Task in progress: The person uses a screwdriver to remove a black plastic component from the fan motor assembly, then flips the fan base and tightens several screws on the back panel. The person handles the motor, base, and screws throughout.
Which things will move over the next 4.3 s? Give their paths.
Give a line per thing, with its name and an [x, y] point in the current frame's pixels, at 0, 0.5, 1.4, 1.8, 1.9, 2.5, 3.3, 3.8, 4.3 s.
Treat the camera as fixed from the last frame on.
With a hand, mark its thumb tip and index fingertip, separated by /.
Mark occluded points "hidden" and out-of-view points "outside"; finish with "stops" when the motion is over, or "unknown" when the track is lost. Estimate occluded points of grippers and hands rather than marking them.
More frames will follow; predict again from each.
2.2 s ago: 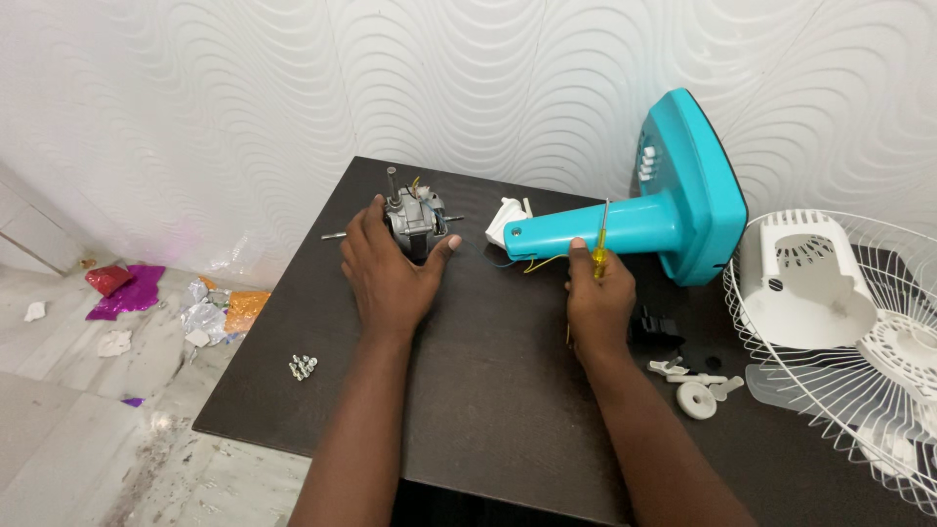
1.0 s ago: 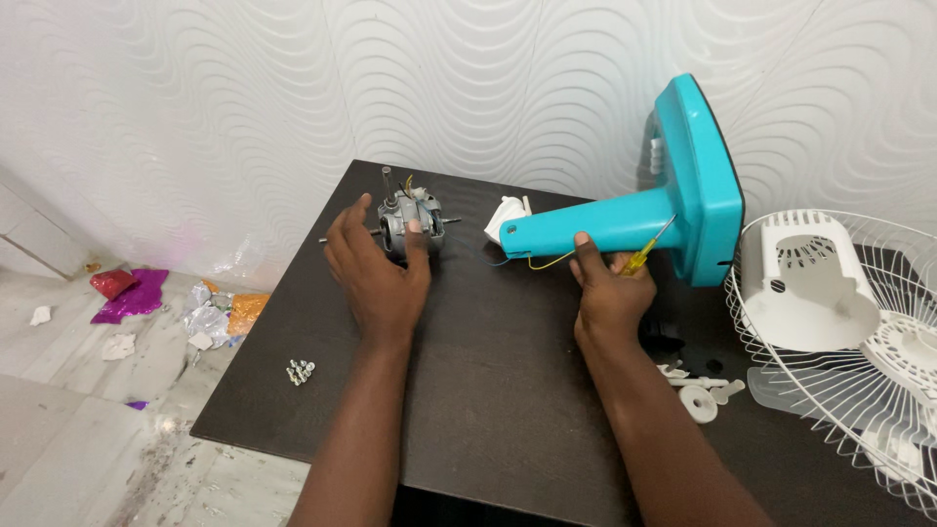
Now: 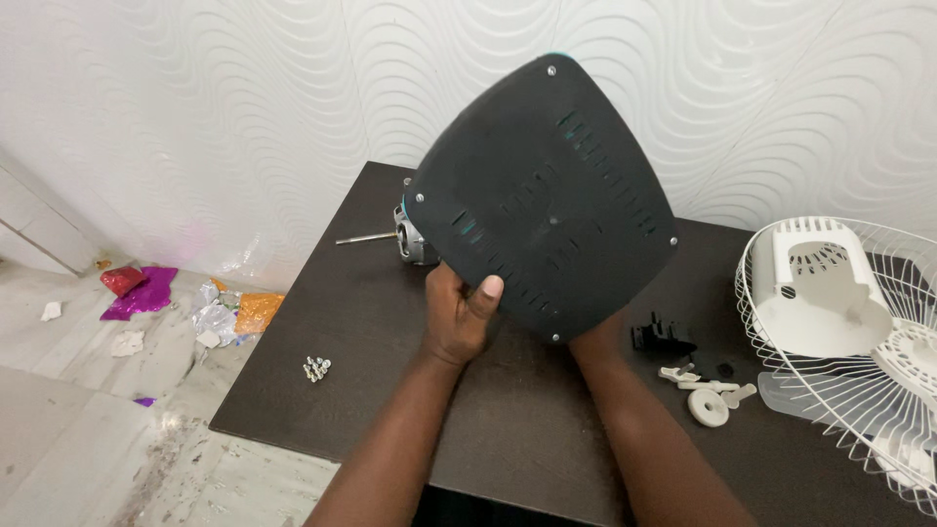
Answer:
teal fan base with black bottom panel: [545, 202] [524, 225] [490, 249] [491, 257] [488, 258] [491, 265] [505, 267] [511, 265] [524, 267]
yellow-handled screwdriver: hidden hidden hidden [620, 236] [630, 234] [615, 303] [599, 365] [591, 370] [600, 362]
small silver screw: [555, 338] [523, 341] [526, 344] [547, 341] [545, 341] [556, 339] [570, 338] [575, 335] [586, 329]
small silver screw: [674, 242] [645, 274] [610, 256] [602, 238] [597, 236] [597, 233] [614, 228] [616, 231] [629, 222]
left hand: [493, 281]/[498, 249] [456, 252]/[472, 234] [396, 237]/[381, 236] [383, 235]/[390, 244] [385, 235]/[390, 242] [387, 233]/[398, 247] [407, 237]/[422, 259] [410, 236]/[426, 264] [412, 240]/[441, 267]
right hand: [539, 275]/[560, 251] [570, 306]/[601, 271] [580, 288]/[577, 271] [620, 246]/[607, 254] [629, 246]/[617, 249] [604, 320]/[616, 323] [597, 382]/[602, 388] [592, 383]/[598, 393] [603, 373]/[598, 383]

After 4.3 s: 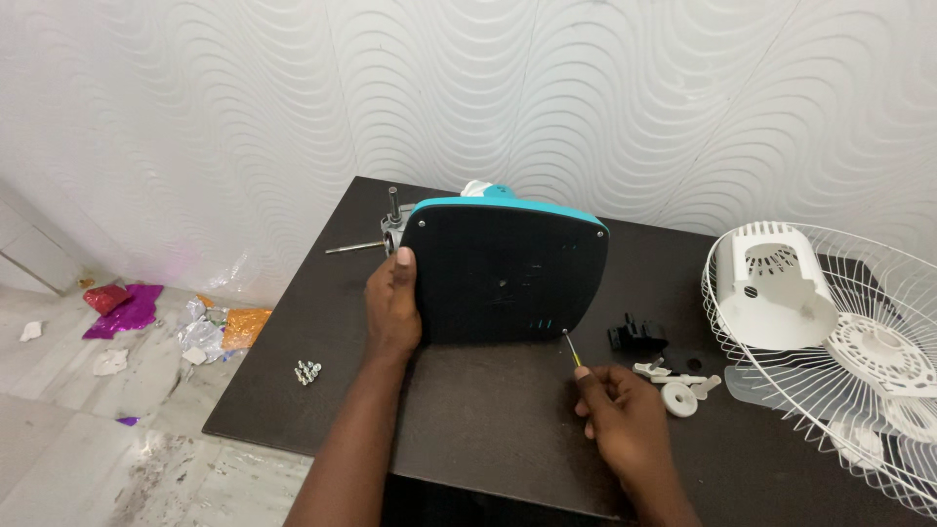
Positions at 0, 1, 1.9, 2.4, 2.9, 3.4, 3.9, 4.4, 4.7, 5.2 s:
right hand: [581, 373]/[577, 383] [575, 370]/[582, 376] [592, 362]/[602, 354] [579, 367]/[604, 342] [576, 368]/[592, 341] [587, 359]/[605, 341] [585, 364]/[603, 350] [579, 364]/[602, 337] [585, 360]/[605, 335] [593, 356]/[606, 342]

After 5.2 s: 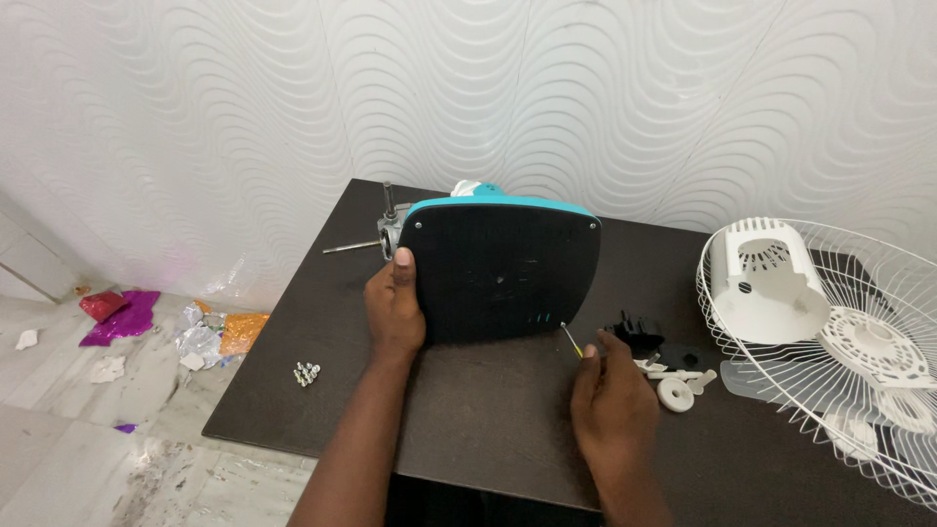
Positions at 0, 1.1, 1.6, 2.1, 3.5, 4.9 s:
yellow-handled screwdriver: [580, 353] [576, 315] [570, 320] stops
right hand: [590, 353]/[603, 339] [561, 323]/[582, 331] [558, 326]/[576, 330] stops

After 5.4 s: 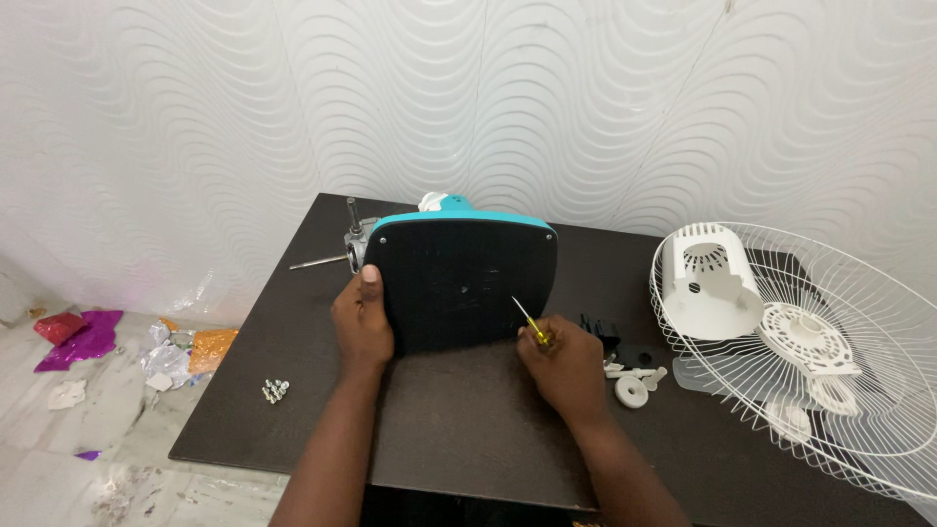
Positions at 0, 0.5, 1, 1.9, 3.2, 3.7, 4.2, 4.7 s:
yellow-handled screwdriver: [534, 326] [538, 326] [540, 327] [531, 328] [528, 332] [540, 323] [554, 311] [557, 305]
small silver screw: hidden [514, 325] [504, 331] [403, 360] hidden hidden hidden hidden
left hand: [368, 270]/[392, 290] [377, 273]/[326, 254] [502, 342]/[502, 322] [403, 372]/[396, 363] [286, 406]/[281, 397] [336, 387]/[324, 367] [394, 278]/[367, 257] [385, 268]/[397, 264]
right hand: [521, 333]/[526, 333] [516, 331]/[520, 323] [510, 337]/[519, 329] [516, 337]/[515, 329] [514, 341]/[514, 335] [518, 329]/[528, 333] [544, 319]/[544, 326] [552, 310]/[545, 318]

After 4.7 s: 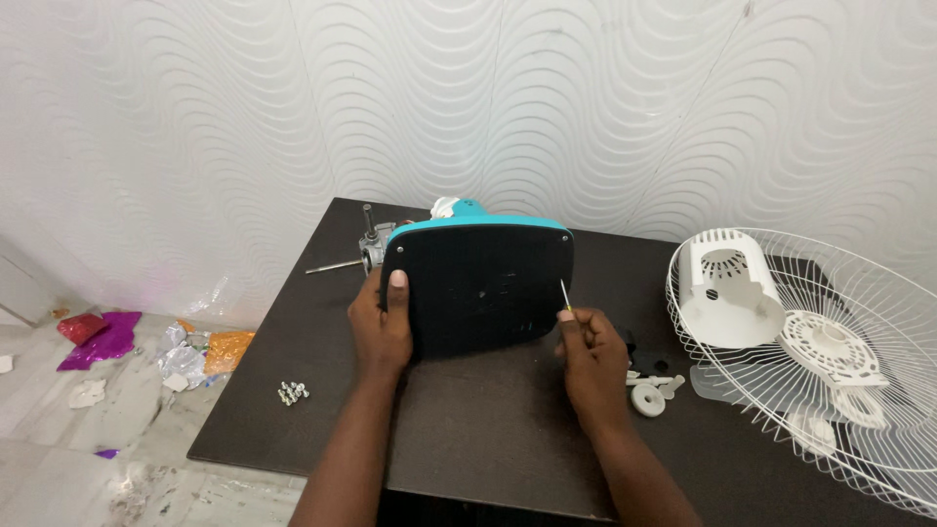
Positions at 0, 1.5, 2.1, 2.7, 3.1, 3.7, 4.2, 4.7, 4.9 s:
yellow-handled screwdriver: [570, 310] [593, 271] [581, 256] [583, 258] [590, 262] [583, 258] [585, 261] [585, 255] [577, 252]
left hand: [398, 274]/[409, 269] [392, 278]/[409, 289] stops
right hand: [564, 316]/[557, 324] [587, 278]/[598, 265] [579, 262]/[599, 286] [584, 256]/[600, 275] [579, 260]/[601, 245] [586, 254]/[596, 243] [579, 262]/[592, 241] [564, 257]/[583, 259] [553, 249]/[574, 249]

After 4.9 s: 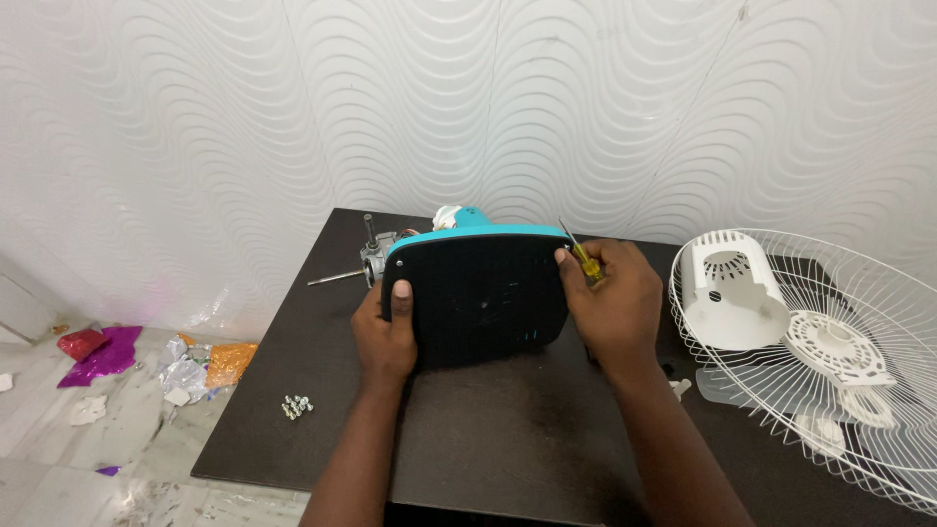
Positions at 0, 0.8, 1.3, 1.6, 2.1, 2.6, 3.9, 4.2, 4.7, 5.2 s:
yellow-handled screwdriver: [583, 256] [575, 256] [575, 253] [576, 257] [576, 256] [580, 266] [532, 325] [530, 325] [537, 314] [526, 318]
small silver screw: [567, 247] [563, 250] [562, 249] [562, 248] [563, 247] [559, 257] [500, 314] [495, 317] [490, 316] [475, 329]
left hand: [403, 286]/[418, 297] [403, 282]/[417, 292] [400, 286]/[415, 298] [399, 285]/[415, 292] [400, 287]/[413, 302] [400, 284]/[413, 302] [415, 294]/[365, 269] [414, 294]/[362, 270] [474, 341]/[469, 327] [473, 344]/[469, 331]
right hand: [559, 254]/[579, 254] [560, 254]/[574, 244] [559, 249]/[574, 244] [559, 250]/[574, 252] [562, 248]/[575, 243] [556, 260]/[572, 250] [505, 319]/[512, 315] [503, 320]/[510, 316] [503, 320]/[511, 320] [489, 330]/[499, 329]

